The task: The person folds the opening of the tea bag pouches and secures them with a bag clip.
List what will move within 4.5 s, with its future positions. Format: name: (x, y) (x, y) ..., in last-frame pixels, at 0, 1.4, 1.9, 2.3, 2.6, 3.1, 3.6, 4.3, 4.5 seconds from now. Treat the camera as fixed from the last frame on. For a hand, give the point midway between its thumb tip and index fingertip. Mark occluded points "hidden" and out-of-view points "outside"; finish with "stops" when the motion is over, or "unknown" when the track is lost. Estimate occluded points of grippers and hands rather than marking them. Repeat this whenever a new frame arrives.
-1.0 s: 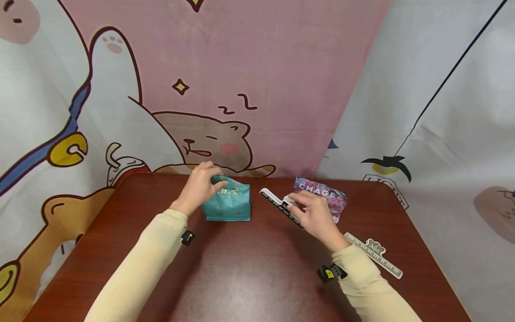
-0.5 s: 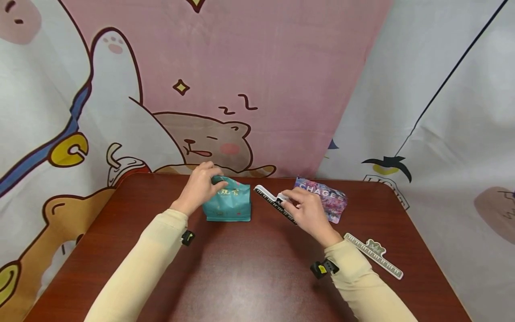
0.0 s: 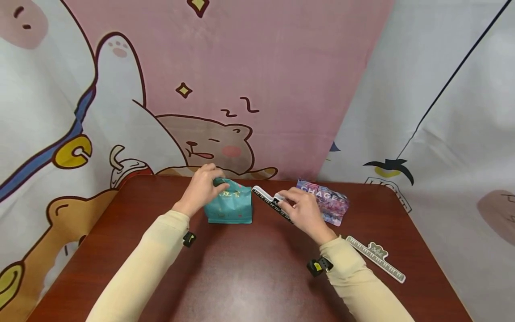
white piano-key bag clip: (274, 203) (268, 196) (266, 194) (265, 194) (264, 194) (261, 192) stops
right hand: (283, 199) (276, 192) (275, 190) (274, 190) (273, 190) (270, 189) (267, 187) stops

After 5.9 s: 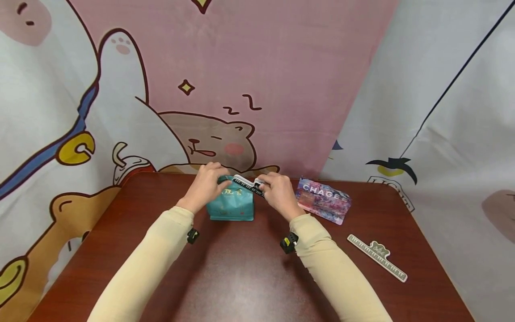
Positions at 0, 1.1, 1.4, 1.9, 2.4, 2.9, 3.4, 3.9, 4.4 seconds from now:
white piano-key bag clip: (254, 187) (254, 186) (254, 186) (253, 185) (251, 185) (251, 185) (249, 184) (246, 182) (245, 182)

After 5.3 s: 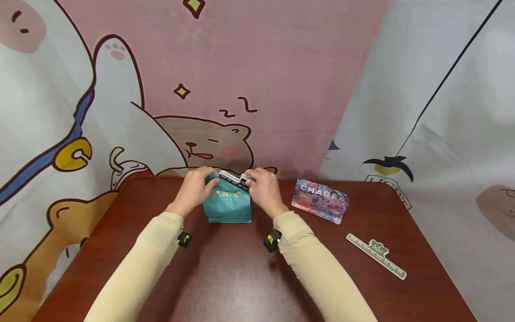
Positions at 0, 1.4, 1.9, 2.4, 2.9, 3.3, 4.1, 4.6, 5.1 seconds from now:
teal tea pouch: (229, 201) (228, 202) (229, 201) (229, 202) (230, 201) (232, 200) (242, 201) stops
left hand: (224, 177) (223, 177) (222, 177) (222, 176) (222, 177) (225, 177) (235, 177) (250, 180) (271, 183)
right hand: (251, 177) (249, 176) (246, 175) (244, 175) (243, 176) (248, 176) (276, 182) (301, 186) (322, 190)

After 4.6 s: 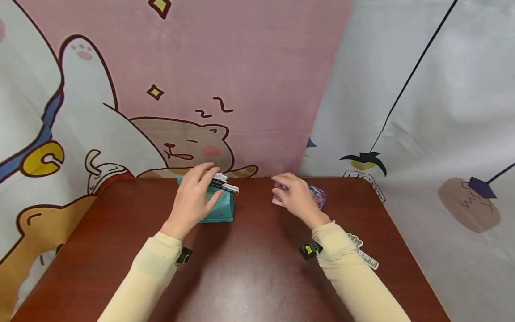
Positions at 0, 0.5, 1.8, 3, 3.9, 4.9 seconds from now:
left hand: (227, 180) (247, 183) (288, 195) (305, 192) (306, 192) (308, 187)
right hand: (278, 184) (298, 188) (328, 199) (329, 195) stops

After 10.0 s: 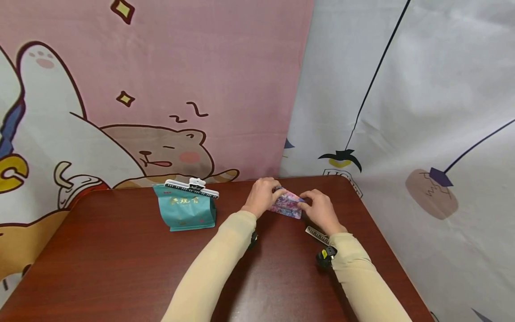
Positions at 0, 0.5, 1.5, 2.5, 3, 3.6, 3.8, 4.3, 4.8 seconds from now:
white piano-key bag clip: (319, 236) (319, 236) (319, 236) (328, 241) (327, 240) (327, 239) (327, 237) (325, 233) (328, 229)
right hand: (305, 201) (313, 207) (328, 224) (337, 235) (338, 237) (339, 239) (339, 239) (338, 235) (338, 231)

